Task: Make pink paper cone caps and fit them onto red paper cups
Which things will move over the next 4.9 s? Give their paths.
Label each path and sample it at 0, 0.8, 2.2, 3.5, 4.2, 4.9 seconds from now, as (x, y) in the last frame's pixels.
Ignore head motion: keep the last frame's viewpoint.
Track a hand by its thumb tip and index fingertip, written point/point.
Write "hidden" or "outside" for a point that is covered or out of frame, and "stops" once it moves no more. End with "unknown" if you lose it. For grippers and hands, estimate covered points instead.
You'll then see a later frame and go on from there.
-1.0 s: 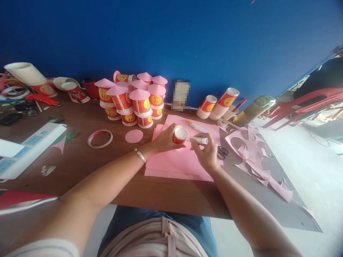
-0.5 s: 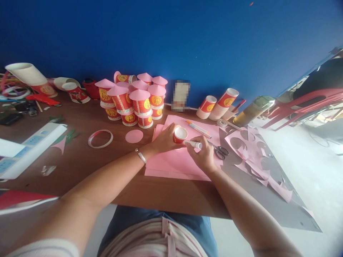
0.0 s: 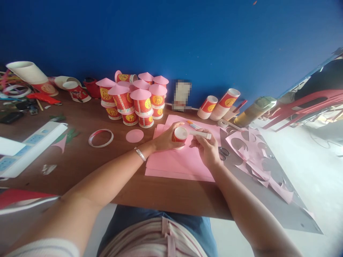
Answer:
left hand: (184, 145)/(184, 124) (186, 147)/(181, 134) (185, 148)/(183, 137) (185, 146)/(182, 133) (191, 144)/(186, 122) (179, 143)/(182, 125)
right hand: (197, 134)/(197, 133) (193, 137)/(196, 140) (195, 136)/(198, 139) (195, 133)/(197, 130) (205, 133)/(197, 132) (211, 127)/(209, 133)

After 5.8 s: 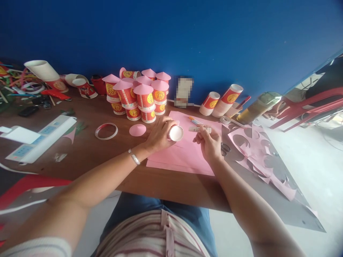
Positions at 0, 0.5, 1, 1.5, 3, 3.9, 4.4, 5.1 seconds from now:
white glue tube: (202, 130) (197, 134) (195, 134) (196, 127) (190, 130) (189, 128) (188, 127) (202, 119)
left hand: (175, 135)/(177, 124) (176, 138)/(178, 126) (177, 138)/(178, 127) (184, 139)/(178, 125) (193, 134)/(188, 131) (192, 132)/(186, 130) (191, 130)/(181, 131) (177, 115)/(174, 112)
right hand: (201, 126)/(198, 129) (193, 133)/(191, 132) (191, 132)/(190, 133) (201, 127)/(199, 130) (202, 127)/(193, 128) (198, 131)/(196, 128) (194, 133)/(196, 130) (207, 124)/(206, 126)

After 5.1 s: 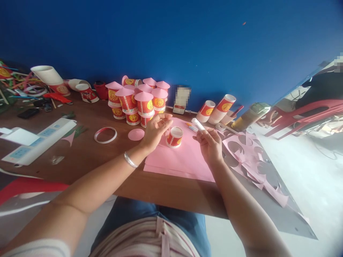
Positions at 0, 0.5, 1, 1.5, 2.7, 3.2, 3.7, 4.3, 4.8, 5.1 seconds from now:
short red paper cup: (174, 138) (174, 138) (174, 138) (177, 144) (180, 146) stops
white glue tube: (198, 126) (190, 132) (190, 131) (192, 131) (196, 126) (197, 129) (202, 132) (198, 139) (198, 133) (198, 133)
pink paper cone cap: (136, 134) (136, 134) (136, 134) (136, 134) (136, 134) (136, 134) (136, 134) (141, 135) (140, 135) (154, 128)
left hand: (174, 122)/(172, 119) (185, 135)/(183, 130) (177, 135)/(186, 124) (179, 139)/(189, 126) (175, 130)/(177, 129) (183, 126)/(184, 126) (187, 130)/(185, 128) (142, 141)/(144, 132) (135, 138)/(134, 137) (155, 136)/(152, 130)
right hand: (203, 131)/(202, 132) (194, 136)/(194, 134) (194, 135)/(194, 134) (197, 134)/(195, 134) (199, 132)/(199, 133) (195, 133)/(195, 132) (193, 133)/(193, 134) (195, 138)/(193, 135) (195, 137)/(194, 133) (197, 133)/(196, 132)

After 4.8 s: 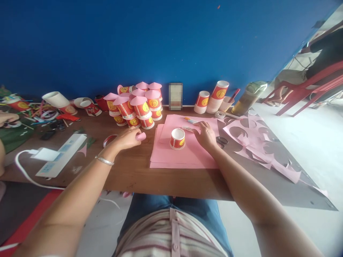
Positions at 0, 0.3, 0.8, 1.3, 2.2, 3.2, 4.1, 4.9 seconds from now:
pink paper cone cap: (141, 136) (150, 128) (176, 127) (176, 132) stops
left hand: (138, 141)/(137, 139) (154, 135)/(151, 130) (182, 138)/(179, 128) (175, 127)/(172, 124) (174, 131)/(173, 128) (173, 133)/(173, 128) (171, 129)/(171, 129) (174, 129)/(172, 129)
right hand: (194, 129)/(193, 126) (194, 125)/(193, 124) (183, 136)/(183, 135) (184, 131)/(191, 140) (183, 134)/(188, 141) (183, 137)/(186, 140) (186, 130)/(188, 138) (183, 131)/(187, 138)

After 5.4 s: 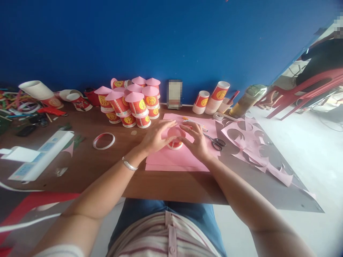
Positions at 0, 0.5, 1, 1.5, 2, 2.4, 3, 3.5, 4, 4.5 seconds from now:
left hand: (177, 137)/(178, 124) (177, 137)/(177, 125) (175, 135)/(175, 124) (174, 128)/(173, 126) (171, 127)/(173, 127) (171, 126)/(172, 127) (170, 126)/(172, 127) (172, 128)/(173, 123) (175, 132)/(178, 126) (172, 129)/(173, 122)
right hand: (178, 136)/(177, 128) (178, 137)/(176, 128) (178, 137)/(176, 129) (177, 137)/(176, 129) (178, 138)/(176, 129) (181, 134)/(180, 126) (184, 131)/(182, 124) (179, 136)/(177, 128) stops

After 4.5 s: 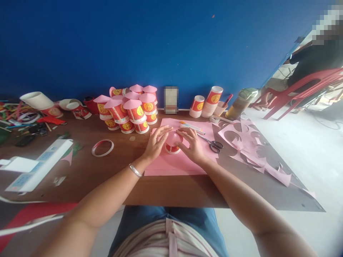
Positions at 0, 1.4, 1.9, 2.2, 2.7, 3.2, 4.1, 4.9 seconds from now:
left hand: (169, 133)/(170, 127) (164, 130)/(165, 124) (172, 140)/(172, 125) (167, 134)/(169, 123) (164, 129)/(165, 127) (169, 130)/(168, 127) unknown
right hand: (175, 141)/(173, 133) (175, 140)/(179, 123) (173, 141)/(178, 125) (175, 141)/(180, 122) (174, 142)/(178, 124) (174, 142)/(176, 126) (174, 141)/(177, 126) (183, 138)/(186, 124)

